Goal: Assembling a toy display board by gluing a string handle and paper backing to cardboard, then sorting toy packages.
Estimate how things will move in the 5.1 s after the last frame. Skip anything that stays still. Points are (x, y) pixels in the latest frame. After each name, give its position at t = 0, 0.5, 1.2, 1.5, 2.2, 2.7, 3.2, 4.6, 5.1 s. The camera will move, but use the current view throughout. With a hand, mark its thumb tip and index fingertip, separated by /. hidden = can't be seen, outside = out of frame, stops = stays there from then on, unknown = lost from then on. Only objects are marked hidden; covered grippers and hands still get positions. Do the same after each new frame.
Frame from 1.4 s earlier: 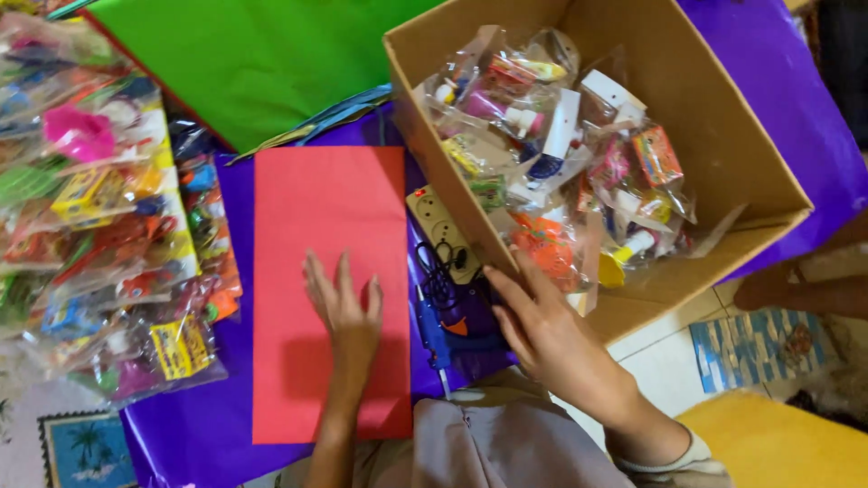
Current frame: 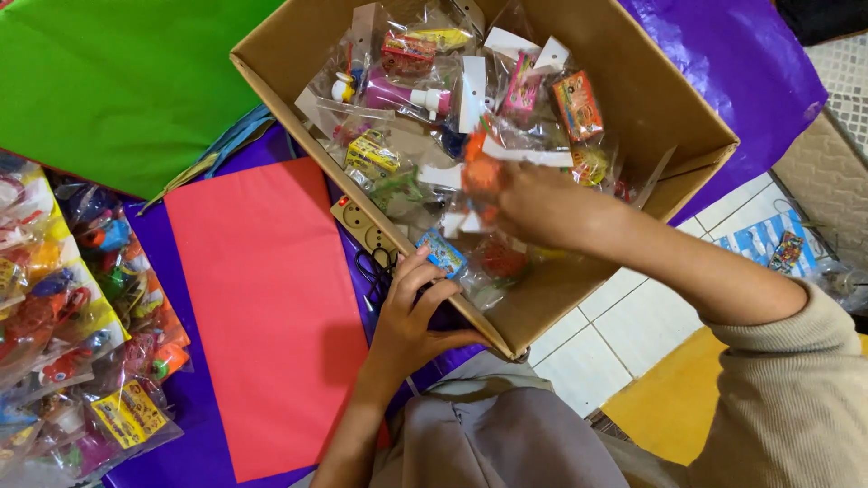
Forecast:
green toy box in clear packet: (395, 188) (395, 188) (410, 202) (420, 143) (489, 80) (505, 227) (482, 197) (359, 169) (379, 176)
orange plastic toy in clear packet: (480, 169) (473, 206) (469, 197) stops
orange toy box in clear packet: (578, 106) (578, 106) (578, 106) (578, 106) (578, 106) (578, 106) hidden (557, 128) (525, 152)
left hand: (488, 337)/(459, 287) (489, 336)/(458, 288) (489, 340)/(459, 287) (489, 339)/(460, 286) (485, 333)/(457, 284) (506, 254)/(471, 202) (481, 215)/(453, 183) (368, 193)/(309, 176) (380, 198)/(336, 172)
right hand: (494, 222)/(505, 201) (481, 216)/(499, 219) (442, 228)/(429, 215) (470, 160)/(446, 144) (543, 65)/(508, 36) (505, 195)/(492, 201) (517, 79)/(497, 79) (499, 186)/(481, 175) (492, 202)/(442, 159)

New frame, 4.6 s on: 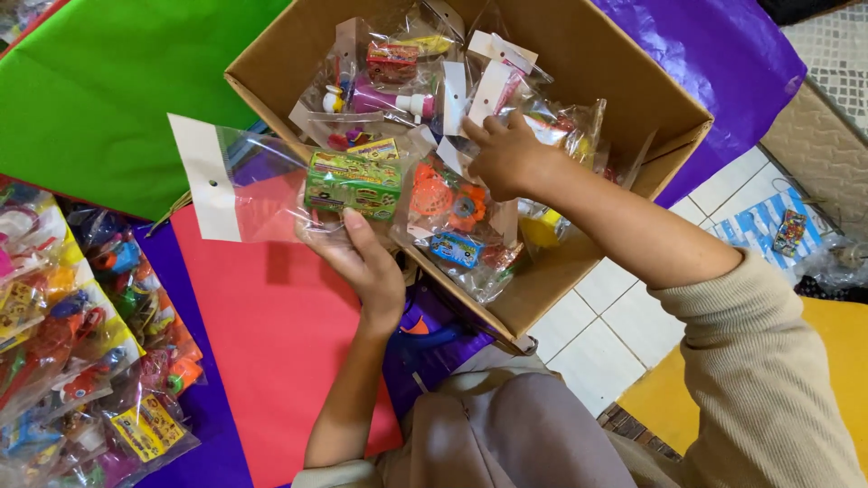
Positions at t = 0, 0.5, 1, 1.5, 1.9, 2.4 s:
green toy box in clear packet: (351, 186) (370, 193) (371, 191) (372, 190) (377, 187) (344, 183)
pink toy box in clear packet: (506, 92) (506, 92) (465, 92) (424, 122) (412, 102) (392, 115)
orange toy box in clear packet: (547, 130) (510, 160) stops
left hand: (361, 210)/(301, 198) (371, 215)/(326, 193) (372, 214)/(325, 190) (368, 219)/(326, 188) (373, 215)/(326, 183) (339, 218)/(308, 188)
right hand: (498, 189)/(480, 178) (492, 204)/(439, 165) (443, 147)/(431, 140) (469, 83)/(452, 75) (477, 110)/(412, 60) (533, 144)/(519, 95)

